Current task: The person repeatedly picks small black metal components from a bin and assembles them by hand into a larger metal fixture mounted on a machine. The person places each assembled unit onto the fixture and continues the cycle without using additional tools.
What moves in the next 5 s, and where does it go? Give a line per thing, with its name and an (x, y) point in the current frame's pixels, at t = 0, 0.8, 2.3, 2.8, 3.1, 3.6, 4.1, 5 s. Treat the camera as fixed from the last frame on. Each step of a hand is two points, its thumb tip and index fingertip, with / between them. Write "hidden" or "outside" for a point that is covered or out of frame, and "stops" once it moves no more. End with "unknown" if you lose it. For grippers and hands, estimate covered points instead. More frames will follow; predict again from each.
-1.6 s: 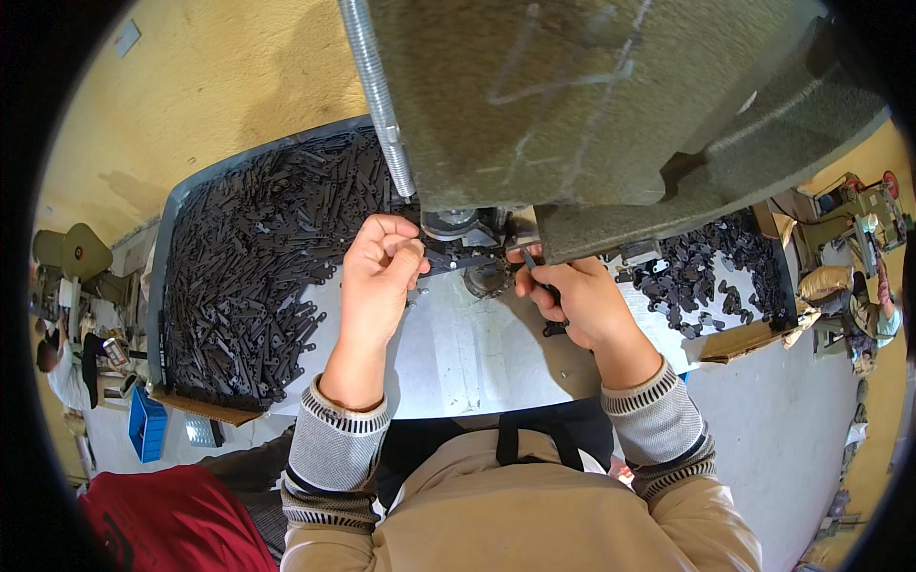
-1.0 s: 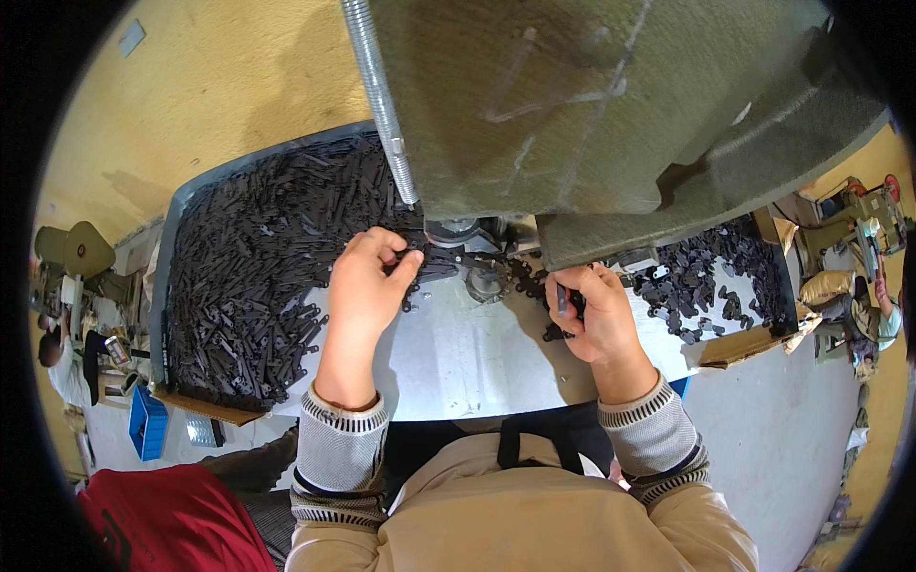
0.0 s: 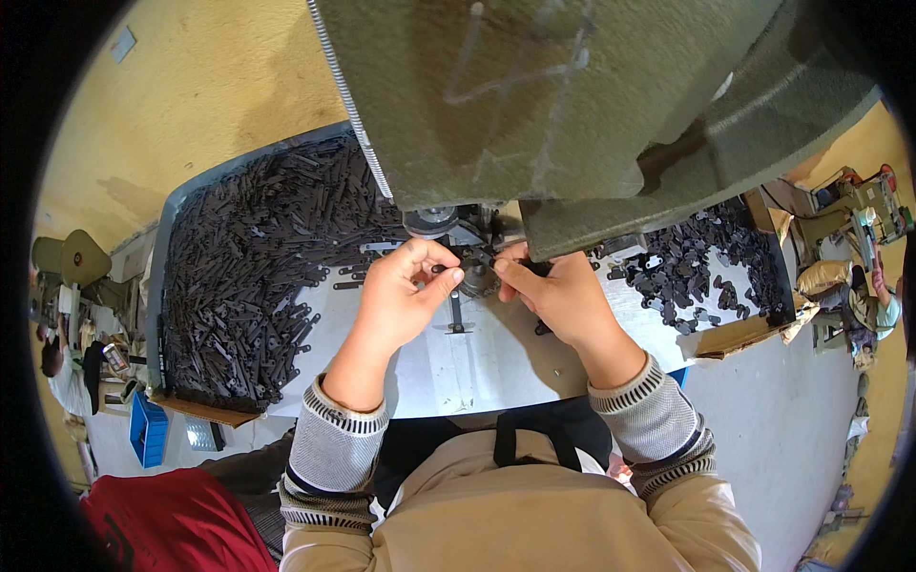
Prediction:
black metal link strip: (461, 266) (461, 262) (422, 277) (422, 277) hidden hidden hidden hidden
black metal link strip: hidden hidden hidden (391, 271) (465, 253) (461, 263) (459, 265) (441, 260)
handful of small black metal plates: (534, 267) (563, 325) (564, 294) (571, 282) (560, 277) (534, 272) (558, 308) (549, 297)
left hand: (457, 274)/(450, 268) (447, 259)/(444, 264) (391, 269)/(380, 277) (390, 271)/(384, 259) (451, 249)/(442, 245) (444, 258)/(445, 259) (445, 258)/(444, 260) (408, 254)/(407, 236)
right hand: (505, 269)/(504, 273) (558, 336)/(559, 316) (560, 247)/(550, 251) (558, 254)/(556, 266) (524, 269)/(518, 273) (503, 275)/(505, 282) (544, 308)/(547, 299) (524, 275)/(505, 260)

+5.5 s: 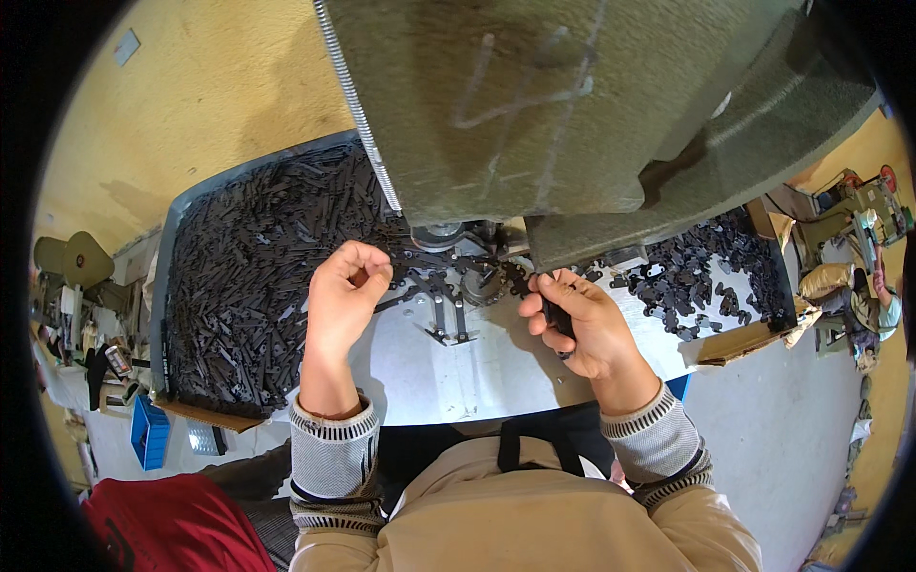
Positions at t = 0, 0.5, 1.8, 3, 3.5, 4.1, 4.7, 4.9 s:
black metal link strip: hidden (409, 292) (468, 264) (434, 264) (434, 263) hidden hidden hidden
handful of small black metal plates: (558, 315) (566, 294) (528, 271) hidden hidden (563, 293) (566, 305) (564, 305)
left hand: (390, 271)/(385, 265) (403, 299)/(394, 291) (464, 271)/(463, 268) (393, 252)/(396, 243) (389, 248)/(391, 240) (400, 269)/(390, 266) (419, 340)/(416, 337) (386, 320)/(375, 315)
right hand: (547, 274)/(533, 284) (551, 277)/(537, 281) (496, 269)/(501, 289) (534, 269)/(535, 252) (493, 279)/(496, 264) (561, 254)/(538, 268) (558, 265)/(538, 275) (547, 271)/(534, 274)

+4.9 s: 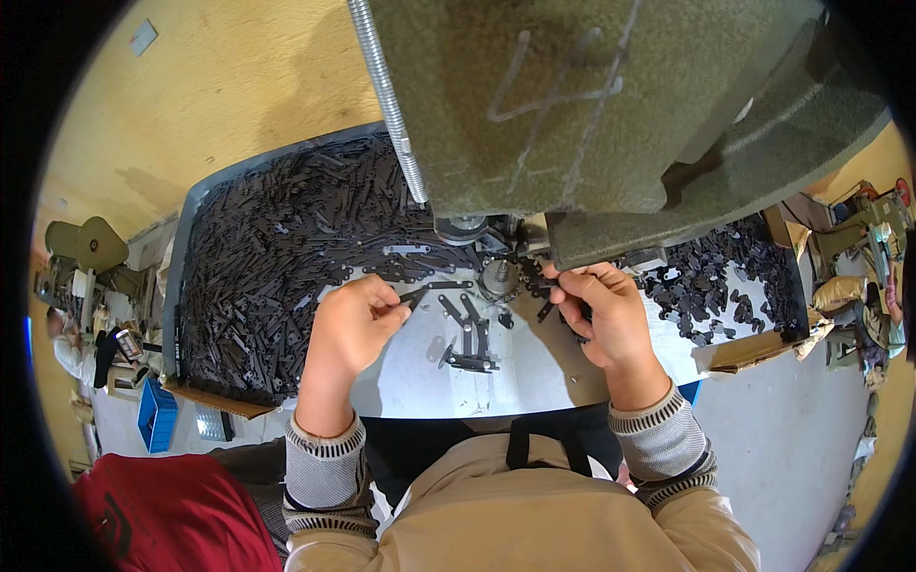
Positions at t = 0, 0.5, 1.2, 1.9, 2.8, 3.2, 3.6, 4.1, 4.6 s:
black metal link strip: (411, 296) (421, 287) (484, 269) (498, 271) (454, 258) (465, 257) (471, 260) hidden hidden
black metal link strip: hidden hidden hidden hidden (420, 286) (420, 286) (419, 286) (418, 287) (412, 304)
handful of small black metal plates: (581, 305) (577, 291) (580, 283) hidden hidden hidden (570, 284) (581, 300) (581, 290)
left hand: (402, 313)/(391, 307) (404, 312)/(410, 291) (484, 271)/(478, 265) (471, 268)/(469, 271) (413, 236)/(413, 228) (423, 236)/(422, 228) (435, 244)/(434, 235) (403, 286)/(397, 280) (410, 300)/(405, 289)
right hand: (566, 270)/(552, 272) (546, 286)/(538, 282) (549, 270)/(541, 279) (573, 275)/(576, 267) (515, 256)/(527, 243) (510, 256)/(521, 239) (544, 253)/(528, 261) (565, 261)/(548, 267) (548, 274)/(543, 266)

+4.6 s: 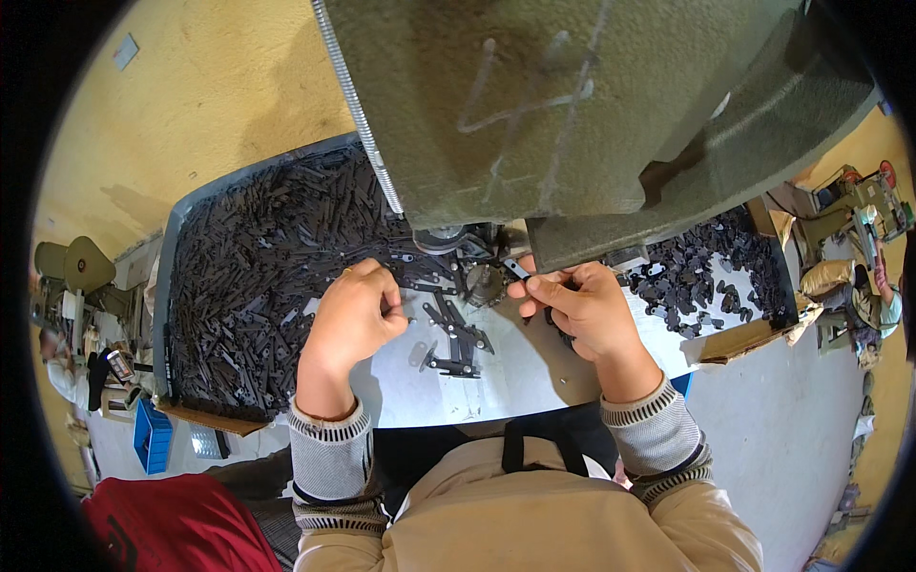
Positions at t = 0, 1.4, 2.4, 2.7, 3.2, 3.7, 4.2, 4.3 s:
black metal link strip: (398, 313) (471, 275) (447, 268) (447, 272) hidden hidden hidden hidden
black metal link strip: hidden hidden hidden hidden hidden (401, 296) (464, 265) (468, 264)
handful of small black metal plates: (565, 290) (591, 303) (586, 292) (584, 288) (565, 300) (560, 300) hidden hidden
left hand: (396, 309)/(390, 299) (451, 275)/(454, 275) (416, 258)/(416, 252) (417, 258)/(417, 251) (395, 273)/(395, 264) (390, 304)/(389, 291) (445, 263)/(440, 259) (450, 262)/(445, 262)
right hand: (532, 276)/(526, 269) (570, 306)/(565, 294) (524, 266)/(520, 274) (592, 249)/(574, 233) (561, 288)/(540, 283) (548, 288)/(531, 279) (540, 271)/(538, 275) (539, 269)/(536, 273)

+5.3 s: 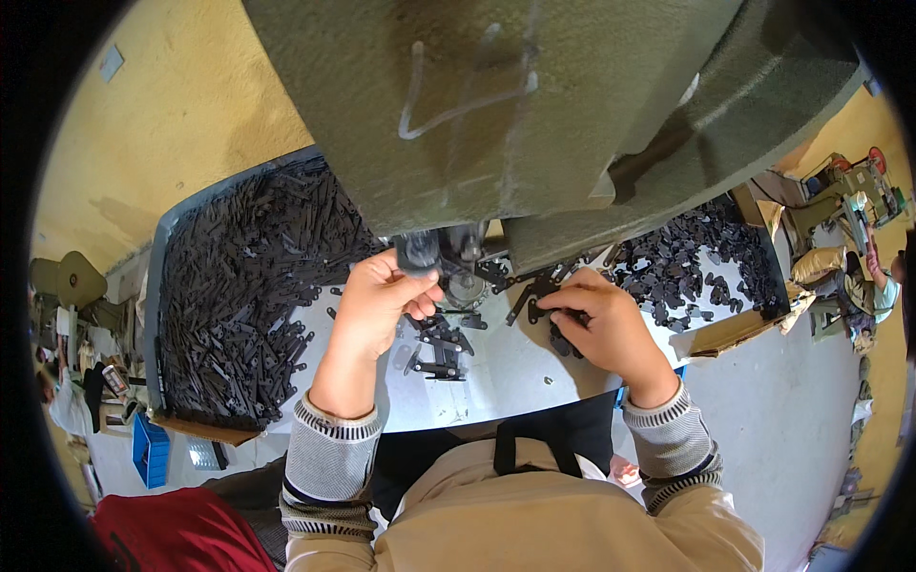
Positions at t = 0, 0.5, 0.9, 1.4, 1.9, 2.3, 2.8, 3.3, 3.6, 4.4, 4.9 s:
black metal link strip: (452, 273) (417, 266) (428, 264) (427, 273) hidden hidden hidden hidden hidden hidden hidden
black metal link strip: hidden hidden hidden hidden (368, 306) (369, 288) (452, 269) (456, 276) (451, 278) (445, 271) (441, 275)
handful of small black metal plates: (568, 315) (525, 279) (531, 288) (538, 300) (556, 304) (559, 290) (540, 281) (532, 283) (571, 350) hidden hidden
left hand: (433, 270)/(435, 272) (379, 258)/(378, 250) (394, 262)/(390, 249) (402, 269)/(403, 255) (359, 318)/(355, 306) (370, 300)/(362, 295) (445, 280)/(437, 274) (435, 277)/(436, 275) (437, 274)/(436, 277) (427, 280)/(427, 269) (425, 276)/(421, 267)
right hand: (562, 317)/(553, 303) (503, 284)/(510, 276) (485, 258)/(485, 238) (524, 269)/(511, 278) (536, 279)/(526, 283) (524, 279)/(517, 283) (506, 277)/(502, 290) (505, 288)/(508, 286) (562, 355)/(572, 347) (494, 276)/(496, 271) (522, 282)/(503, 280)

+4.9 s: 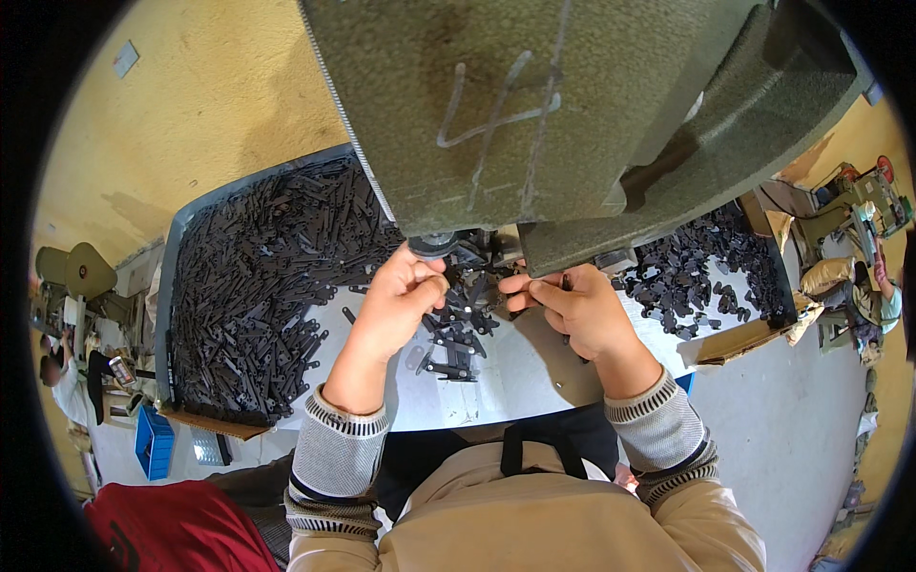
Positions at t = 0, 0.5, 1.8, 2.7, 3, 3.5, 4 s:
black metal link strip: hidden (369, 292) (380, 298) (466, 273) (467, 321) (470, 276) (462, 279)
left hand: (440, 280)/(436, 270) (342, 303)/(345, 292) (398, 302)/(391, 292) (455, 274)/(454, 267) (453, 314)/(453, 310) (476, 273)/(472, 297) (446, 278)/(449, 278)
right hand: (534, 287)/(516, 285) (627, 225)/(615, 243) (551, 294)/(540, 255) (540, 288)/(529, 292) (509, 325)/(511, 324) (524, 287)/(516, 292) (494, 284)/(502, 292)

